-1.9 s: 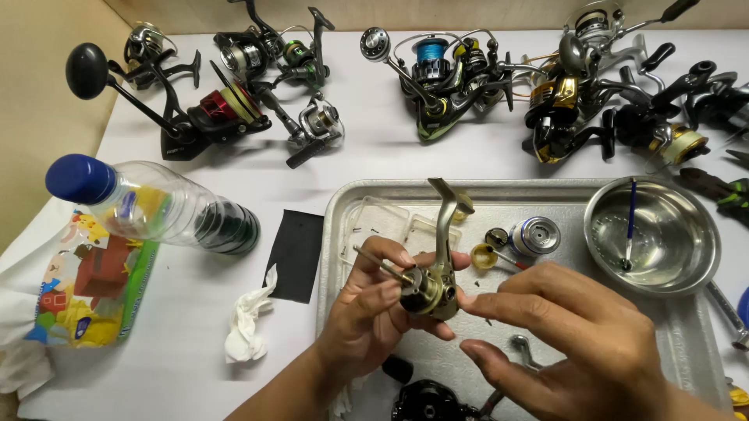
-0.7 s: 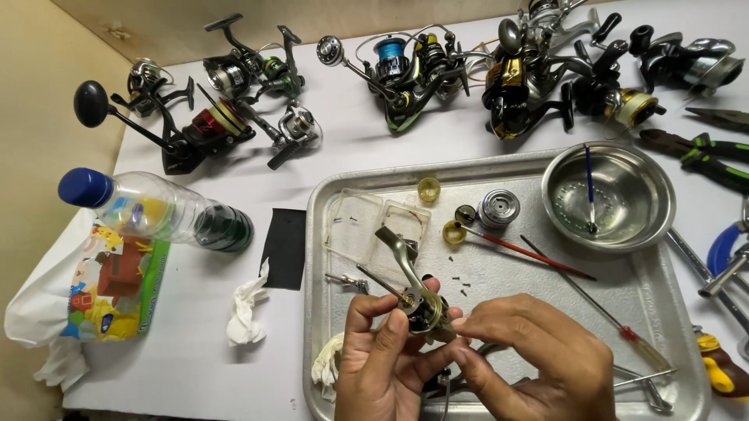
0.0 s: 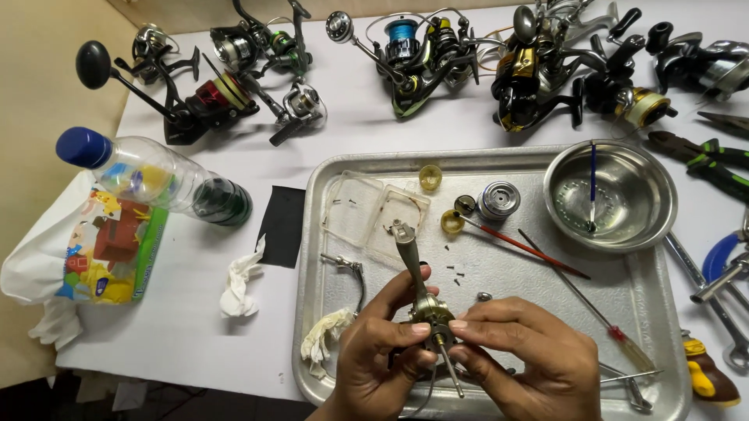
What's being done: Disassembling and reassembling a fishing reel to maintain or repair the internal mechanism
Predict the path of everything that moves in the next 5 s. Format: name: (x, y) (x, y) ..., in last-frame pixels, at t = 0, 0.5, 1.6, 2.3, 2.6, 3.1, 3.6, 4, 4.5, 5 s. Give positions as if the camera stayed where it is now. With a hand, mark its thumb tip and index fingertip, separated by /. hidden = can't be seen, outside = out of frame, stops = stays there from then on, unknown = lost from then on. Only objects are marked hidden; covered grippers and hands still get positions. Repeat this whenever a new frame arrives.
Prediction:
olive-silver fishing reel body: (431, 318) (425, 322) (411, 318) (350, 289) (363, 263) (346, 263) (327, 278) (330, 285) (309, 302) (325, 298)
left hand: (430, 355)/(422, 342) (432, 348)/(418, 344) (414, 367)/(398, 331) (345, 319)/(346, 288) (360, 292)/(365, 256) (349, 293)/(343, 264) (324, 306)/(318, 281) (327, 314)/(324, 288) (311, 330)/(302, 304) (330, 329)/(322, 301)
right hand: (450, 349)/(456, 326) (451, 357)/(450, 336) (429, 357)/(436, 330) (559, 286)/(560, 281) (538, 291)/(536, 288) (480, 274)/(477, 267) (496, 267)/(496, 260) (494, 265)/(492, 260) (458, 266)/(470, 271) (461, 268)/(470, 271)

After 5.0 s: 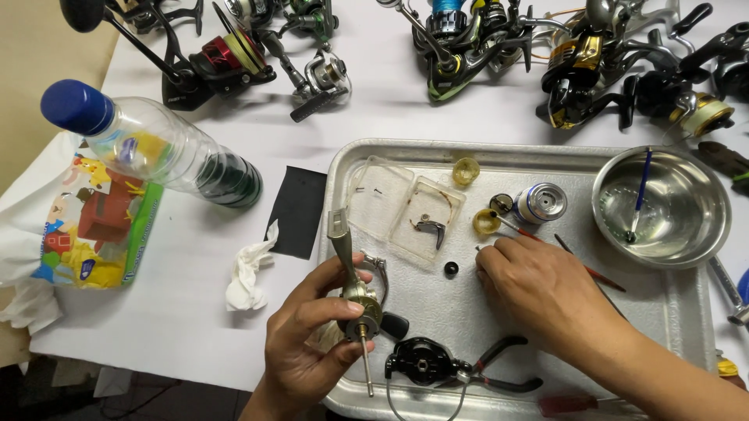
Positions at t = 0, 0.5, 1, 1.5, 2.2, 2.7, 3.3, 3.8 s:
olive-silver fishing reel body: (360, 308) (366, 307) (379, 306) (381, 303) (360, 308) (357, 310) (377, 308) (418, 329)
tiny dark screw: (481, 277) (480, 280) (551, 276) (534, 302) (524, 305) (520, 310) (501, 335) (443, 359)
left hand: (366, 343)/(357, 311) (368, 341)/(361, 307) (376, 336)/(370, 304) (380, 335)/(370, 304) (359, 340)/(346, 311) (357, 342)/(344, 312) (384, 336)/(375, 305) (422, 366)/(419, 323)
right hand: (488, 272)/(498, 276) (490, 278)/(496, 279) (565, 278)/(543, 274) (539, 310)/(537, 301) (526, 315)/(530, 307) (523, 319)/(523, 309) (498, 346)/(506, 333) (435, 374)/(455, 362)

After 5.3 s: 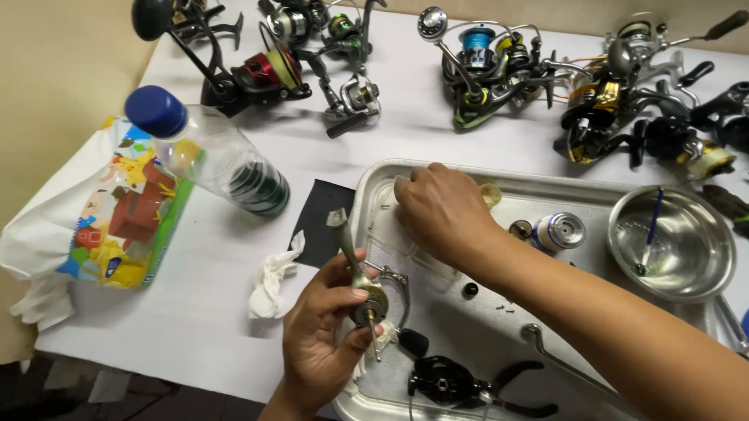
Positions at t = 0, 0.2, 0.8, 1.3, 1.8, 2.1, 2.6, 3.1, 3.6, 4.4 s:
olive-silver fishing reel body: (367, 299) (371, 304) (388, 305) (421, 314) (427, 312) (428, 305) (436, 303) (443, 303) (462, 306) (475, 311)
small metal screw: hidden hidden (413, 222) (457, 338) (453, 328) (451, 314) (456, 314) hidden hidden hidden
left hand: (374, 329)/(362, 300) (380, 333)/(366, 303) (394, 337)/(390, 303) (433, 346)/(425, 309) (443, 342)/(433, 306) (443, 329)/(439, 296) (452, 330)/(446, 294) (453, 329)/(450, 293) (476, 334)/(472, 298) (488, 342)/(488, 302)
right hand: (412, 195)/(419, 205) (411, 197)/(415, 211) (427, 227)/(413, 223) (462, 354)/(469, 348) (458, 344)/(467, 337) (464, 327)/(459, 316) (464, 324)/(468, 316) (466, 327)/(481, 322) (482, 329)/(490, 323) (502, 341)/(509, 330)

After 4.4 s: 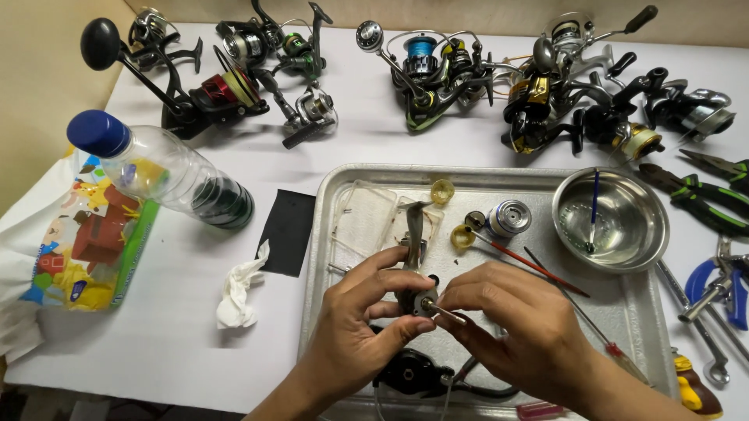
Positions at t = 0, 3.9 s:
olive-silver fishing reel body: (418, 295) (397, 289)
left hand: (430, 322)/(429, 286) (414, 316)/(409, 282)

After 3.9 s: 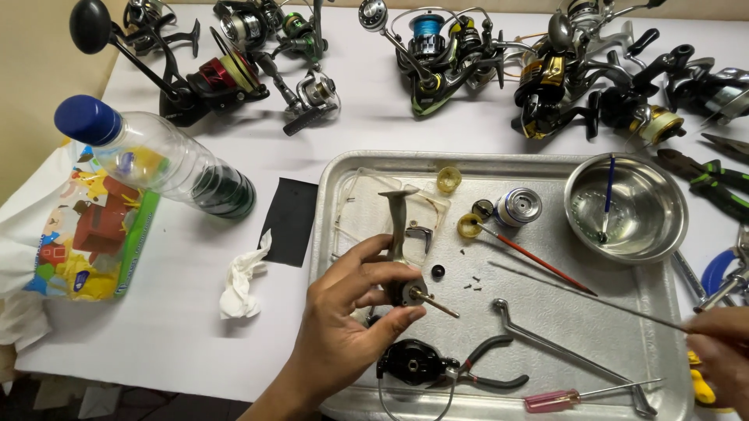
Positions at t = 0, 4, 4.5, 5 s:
long screwdriver with red and clear handle: hidden hidden (597, 348) (573, 333)
left hand: (420, 310)/(415, 275) (443, 314)/(438, 283) (434, 304)/(431, 277) (417, 298)/(417, 272)

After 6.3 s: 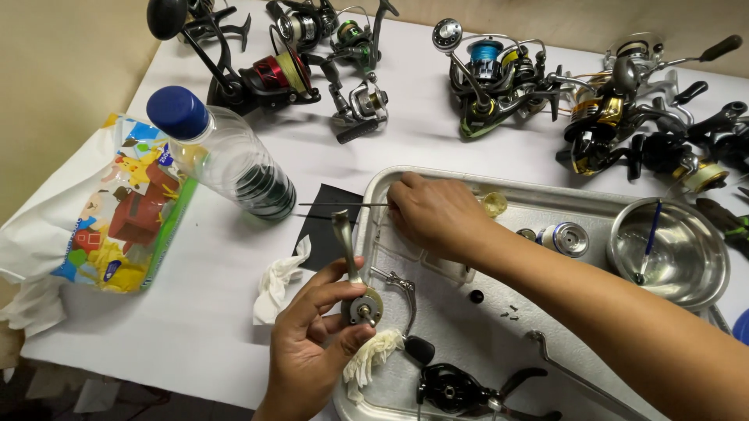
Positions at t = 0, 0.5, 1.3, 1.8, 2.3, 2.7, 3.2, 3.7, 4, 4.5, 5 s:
olive-silver fishing reel body: (360, 304) (402, 315) (501, 356) (511, 365) (507, 363) (506, 364) (500, 363) (500, 371) (499, 370) (500, 372) (488, 367)
long screwdriver with red and clear handle: (384, 205) (456, 193) (589, 299) (589, 307) (596, 343) (584, 337) (559, 315) (542, 321) (531, 312) (533, 338) (625, 281)
left hand: (369, 328)/(363, 293) (415, 343)/(410, 301) (512, 395)/(517, 353) (523, 403)/(526, 362) (519, 403)/(531, 364) (525, 398)/(533, 362) (515, 391)/(516, 358) (507, 384)/(513, 357) (506, 383)/(514, 356) (509, 384)/(516, 361) (490, 369)/(501, 352)
right hand: (390, 207)/(404, 203) (458, 233)/(444, 224) (541, 361)/(531, 351) (540, 372)/(533, 358) (547, 376)/(537, 363) (537, 371)/(532, 363) (527, 356)/(521, 350) (527, 358)/(528, 358) (527, 363)/(528, 361) (529, 371)/(527, 365) (650, 322)/(602, 284)

